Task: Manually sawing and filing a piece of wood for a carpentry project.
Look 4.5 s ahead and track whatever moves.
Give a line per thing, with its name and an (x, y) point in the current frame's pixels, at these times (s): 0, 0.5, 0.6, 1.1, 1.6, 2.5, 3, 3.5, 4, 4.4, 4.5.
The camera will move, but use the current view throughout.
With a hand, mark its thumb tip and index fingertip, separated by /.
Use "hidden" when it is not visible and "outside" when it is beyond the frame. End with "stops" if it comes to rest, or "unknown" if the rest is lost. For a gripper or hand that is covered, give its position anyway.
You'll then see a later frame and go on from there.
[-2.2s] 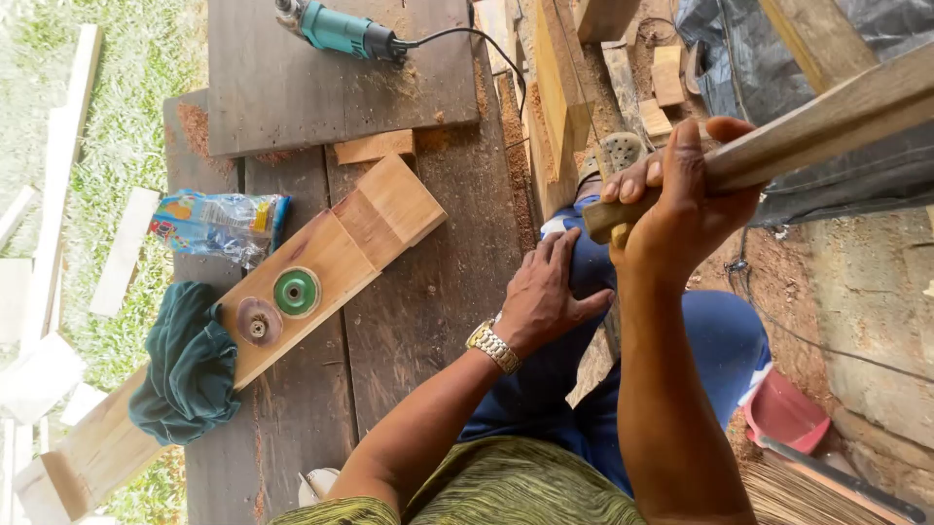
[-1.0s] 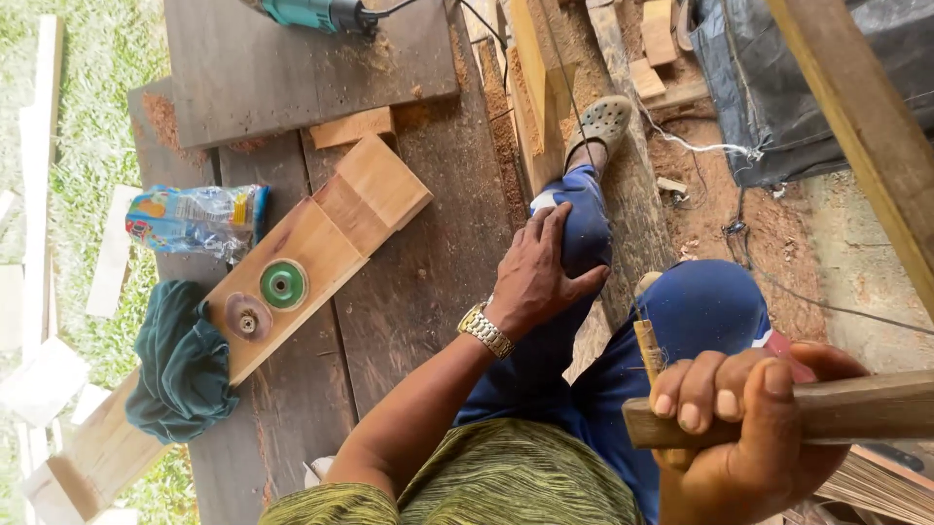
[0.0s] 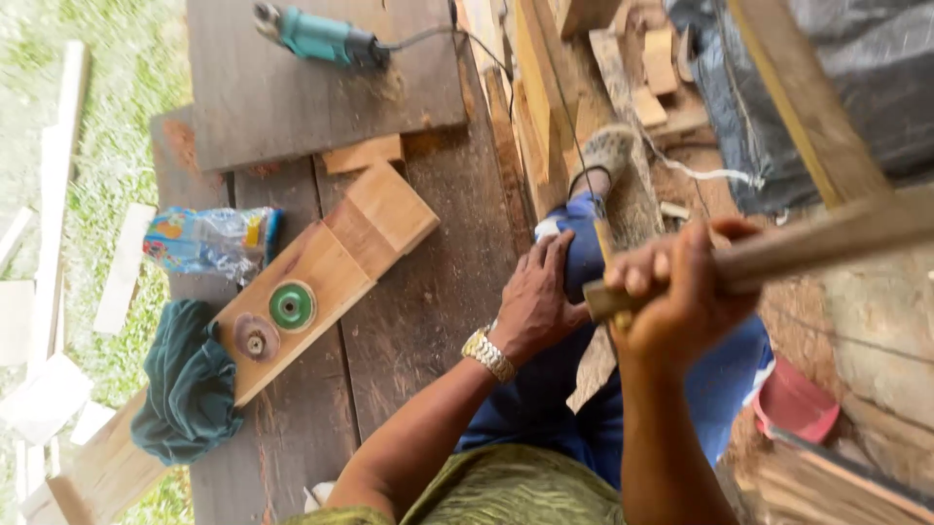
wooden frame bow saw: (825, 131) (868, 209) (855, 194) (853, 164) (813, 126) (822, 101) (852, 183) (862, 169) (809, 98) (852, 193) (842, 183)
right hand: (695, 230)/(729, 218) (751, 414)/(783, 411) (766, 410)/(791, 396) (718, 258)/(748, 242) (690, 212)/(719, 205) (687, 179)/(710, 177) (764, 407)/(798, 396) (723, 273)/(746, 269) (682, 185)/(711, 176) (750, 383)/(776, 382) (776, 454)/(802, 447)

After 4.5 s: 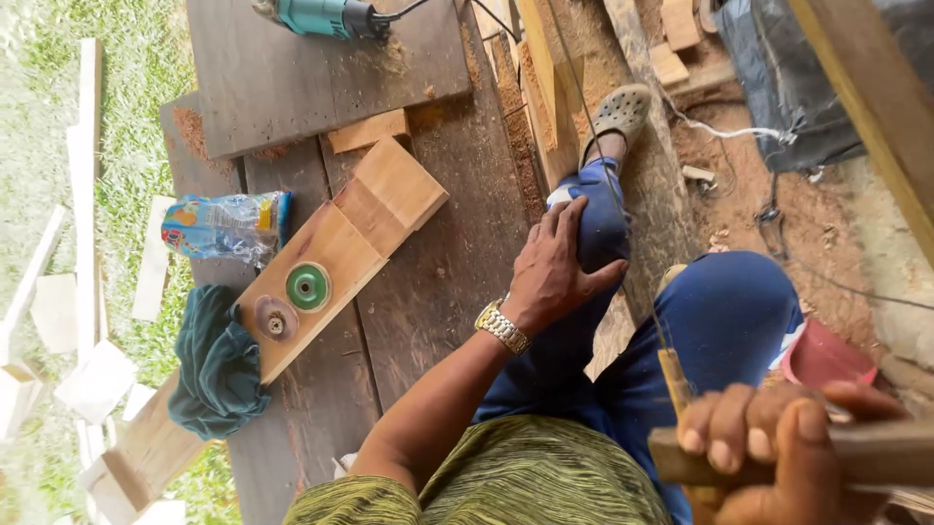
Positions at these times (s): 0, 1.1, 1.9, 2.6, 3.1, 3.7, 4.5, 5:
wooden frame bow saw: (883, 117) (859, 71) (860, 74) (869, 90) (917, 133) (897, 56) (917, 136) (854, 66)
right hand: (800, 416)/(829, 408) (711, 170)/(743, 163) (713, 180)/(739, 176) (720, 234)/(745, 239) (802, 400)/(833, 410) (728, 179)/(751, 181) (755, 270)/(782, 268) (705, 177)/(741, 169)

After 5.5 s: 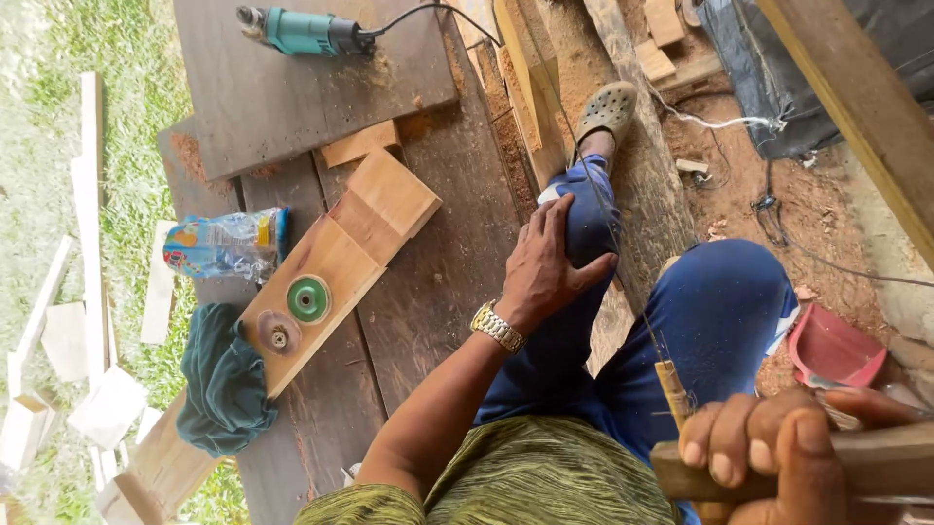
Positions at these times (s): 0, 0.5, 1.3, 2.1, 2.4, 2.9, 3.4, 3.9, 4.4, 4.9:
wooden frame bow saw: (868, 117) (843, 40) (858, 59) (868, 54) (853, 72) (850, 100) (811, 17) (857, 104) (861, 125) (812, 56)
right hand: (819, 428)/(842, 403) (700, 172)/(729, 166) (725, 217)/(757, 210) (759, 248)/(779, 251) (797, 352)/(801, 354) (759, 313)/(778, 318) (683, 127)/(709, 128) (787, 374)/(789, 394) (732, 269)/(760, 261) (685, 167)/(721, 167)

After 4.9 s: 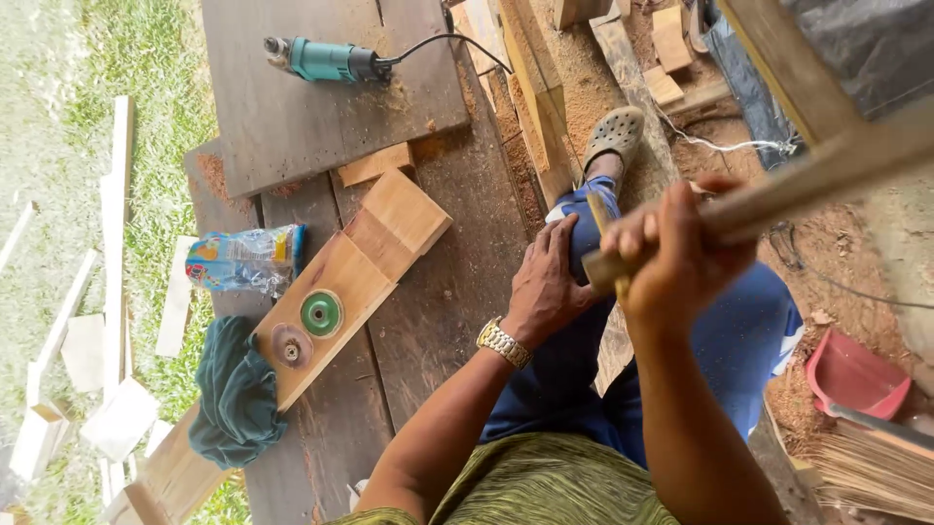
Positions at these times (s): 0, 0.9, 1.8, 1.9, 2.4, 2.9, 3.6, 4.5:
wooden frame bow saw: (795, 88) (820, 108) (855, 123) (869, 158) (796, 102) (842, 187) (854, 173) (880, 237)
right hand: (679, 189)/(714, 189) (663, 191)/(702, 178) (710, 242)/(741, 234) (759, 345)/(797, 333) (669, 196)/(702, 186) (781, 470)/(763, 498) (787, 467)/(767, 499) (799, 471)/(825, 446)

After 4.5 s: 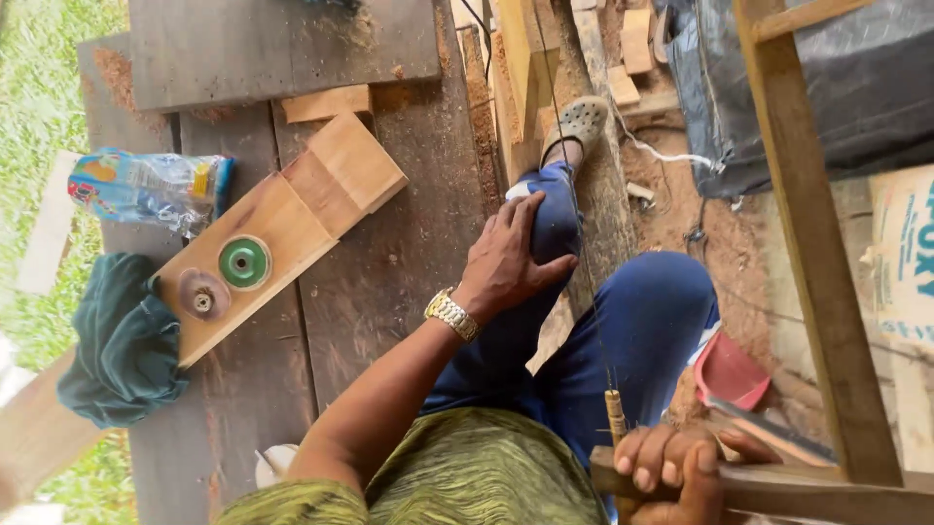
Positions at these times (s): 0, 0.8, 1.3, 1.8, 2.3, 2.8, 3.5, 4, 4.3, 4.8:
wooden frame bow saw: (817, 255) (811, 209) (813, 200) (772, 141) (813, 201) (806, 159) (803, 114) (785, 206) (792, 148) (779, 209)
right hand: (714, 458)/(738, 437) (696, 431)/(668, 457) (669, 295)/(702, 290) (644, 236)/(668, 237) (727, 475)/(687, 498) (662, 241)/(693, 237) (661, 205)/(697, 196) (669, 361)/(649, 391) (645, 245)/(680, 240) (664, 338)/(649, 365)

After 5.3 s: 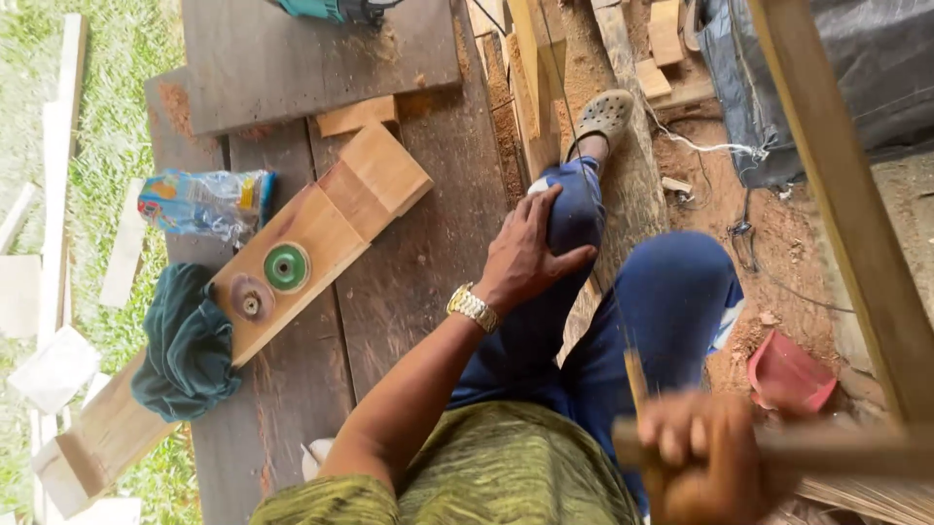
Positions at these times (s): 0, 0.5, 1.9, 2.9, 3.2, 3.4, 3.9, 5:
wooden frame bow saw: (854, 211) (807, 59) (801, 47) (835, 143) (838, 175) (798, 48) (841, 208) (808, 63)
right hand: (738, 413)/(721, 446) (675, 183)/(716, 177) (676, 152)/(717, 144) (707, 271)/(738, 264) (738, 399)/(714, 410) (671, 149)/(705, 144) (746, 431)/(701, 452) (674, 167)/(714, 155)

